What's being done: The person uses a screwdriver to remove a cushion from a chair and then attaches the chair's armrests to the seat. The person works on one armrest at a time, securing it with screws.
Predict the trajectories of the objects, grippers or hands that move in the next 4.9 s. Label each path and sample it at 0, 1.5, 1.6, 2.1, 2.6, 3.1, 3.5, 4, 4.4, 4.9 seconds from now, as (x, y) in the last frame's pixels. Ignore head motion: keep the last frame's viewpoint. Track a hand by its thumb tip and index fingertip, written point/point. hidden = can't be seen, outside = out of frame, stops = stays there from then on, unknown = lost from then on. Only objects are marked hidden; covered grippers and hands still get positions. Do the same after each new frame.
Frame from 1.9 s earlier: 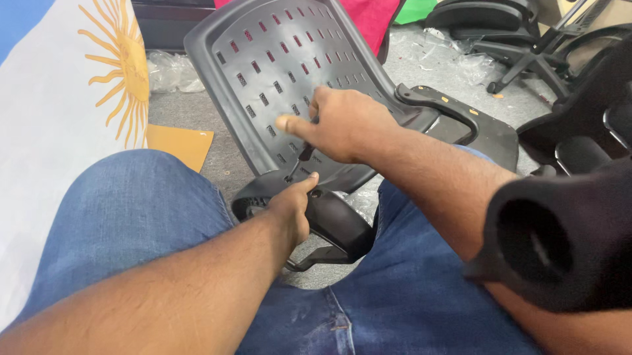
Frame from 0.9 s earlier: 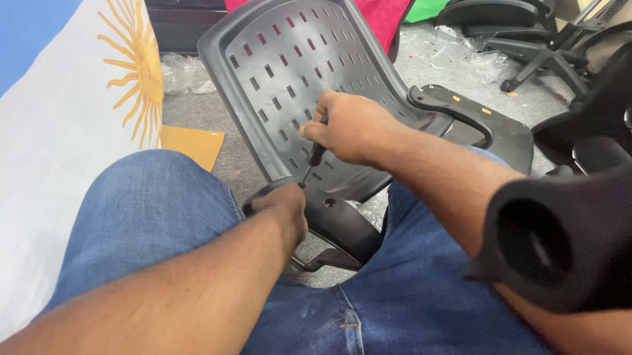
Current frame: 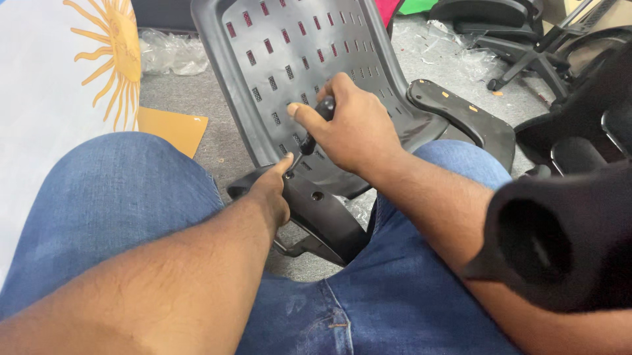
black-handled screwdriver: (309, 144) (309, 143) (308, 148) (323, 166) (303, 149) (311, 152) (298, 194) (288, 194) (286, 195) (297, 175)
black perforated plastic chair: (308, 74) (331, 82) (323, 78) (347, 85) (342, 68) (385, 84) (402, 104) (360, 86) stops
black plastic loop armrest: (308, 204) (292, 203) (292, 192) (290, 190) (268, 161) (262, 168) (262, 183) (264, 187) stops
left hand: (291, 153)/(292, 175) (265, 154)/(274, 182) (262, 149)/(273, 172) (270, 145)/(265, 162) (254, 116)/(242, 130) (261, 102)/(249, 125) (265, 106)/(249, 131) (259, 117)/(242, 151) (240, 114)/(235, 156) (248, 116)/(238, 163)
right hand: (292, 109)/(327, 107) (310, 116)/(332, 133) (313, 128)/(328, 145) (331, 153)/(325, 174) (303, 151)/(305, 155) (302, 151)/(311, 157) (296, 178)/(284, 182) (284, 185)/(271, 178) (285, 185)/(270, 181) (300, 160)/(286, 181)

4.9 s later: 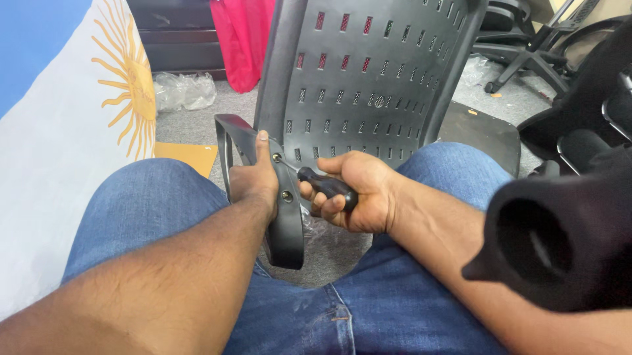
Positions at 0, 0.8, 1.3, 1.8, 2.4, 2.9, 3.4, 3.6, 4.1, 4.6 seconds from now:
black-handled screwdriver: (314, 179) (335, 201) (328, 199) (315, 181) (313, 200) (302, 212) (323, 196) (315, 197) (317, 200) (332, 197)
black perforated plastic chair: (360, 97) (388, 101) (395, 109) (372, 102) (371, 103) (373, 103) (374, 102) (370, 105) (371, 104) (364, 103)
black plastic loop armrest: (281, 198) (295, 206) (295, 210) (291, 214) (288, 217) (282, 216) (287, 211) (285, 214) (287, 213) (282, 204)
left hand: (264, 133)/(257, 177) (276, 138)/(265, 175) (280, 139)/(265, 175) (265, 140)/(275, 184) (263, 139)/(267, 180) (261, 139)/(262, 179) (261, 141)/(262, 178) (261, 142)/(263, 182) (260, 142)/(261, 181) (257, 137)/(255, 169)
right hand: (315, 166)/(305, 186) (314, 183)/(313, 201) (304, 169)/(304, 188) (308, 158)/(292, 180) (298, 171)/(293, 184) (291, 175)/(284, 185) (283, 167)/(282, 182) (294, 168)/(285, 183) (283, 170)/(286, 180) (316, 152)/(303, 183)

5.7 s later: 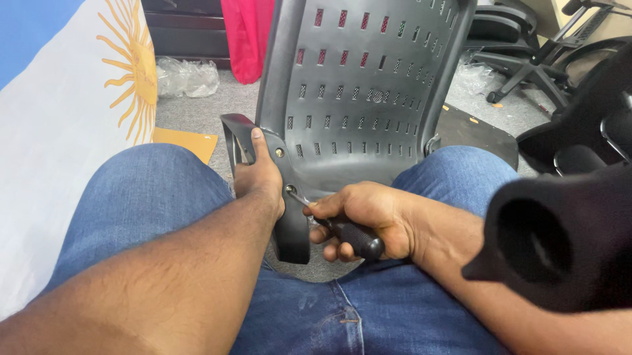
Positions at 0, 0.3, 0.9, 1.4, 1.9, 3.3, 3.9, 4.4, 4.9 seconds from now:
black-handled screwdriver: (332, 223) (332, 230) (330, 235) (327, 225) (330, 221) (336, 185) (331, 181) (331, 188) (329, 176)
right hand: (315, 203)/(310, 216) (311, 212)/(305, 221) (316, 214)/(314, 201) (331, 206)/(316, 234) (332, 212)/(328, 229) (330, 186)/(350, 156) (331, 181)/(348, 167) (340, 175)/(358, 167) (336, 170)/(344, 157)

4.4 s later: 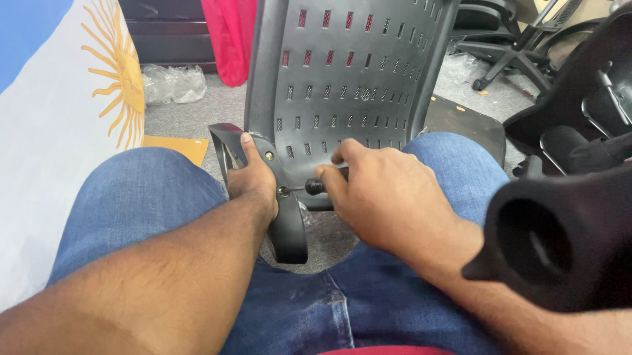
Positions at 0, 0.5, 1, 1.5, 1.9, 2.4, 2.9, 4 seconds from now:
black-handled screwdriver: (318, 184) (315, 173) (318, 168) (321, 182) (323, 179) (321, 195) (324, 180) (328, 168)
black perforated plastic chair: (346, 93) (346, 93) (344, 93) (342, 96) (340, 95) (332, 89) (330, 89) (317, 86)
left hand: (245, 135)/(247, 173) (244, 136)/(245, 173) (243, 136)/(246, 173) (247, 138)/(246, 178) (245, 140)/(247, 179) (244, 137)/(250, 174) (240, 141)/(244, 181) (273, 143)/(246, 178)
right hand: (325, 172)/(343, 163) (321, 166)/(329, 154) (319, 164)/(333, 132) (311, 190)/(329, 156) (312, 180)/(332, 154) (308, 205)/(316, 180) (317, 194)/(329, 163) (317, 173)/(331, 169)

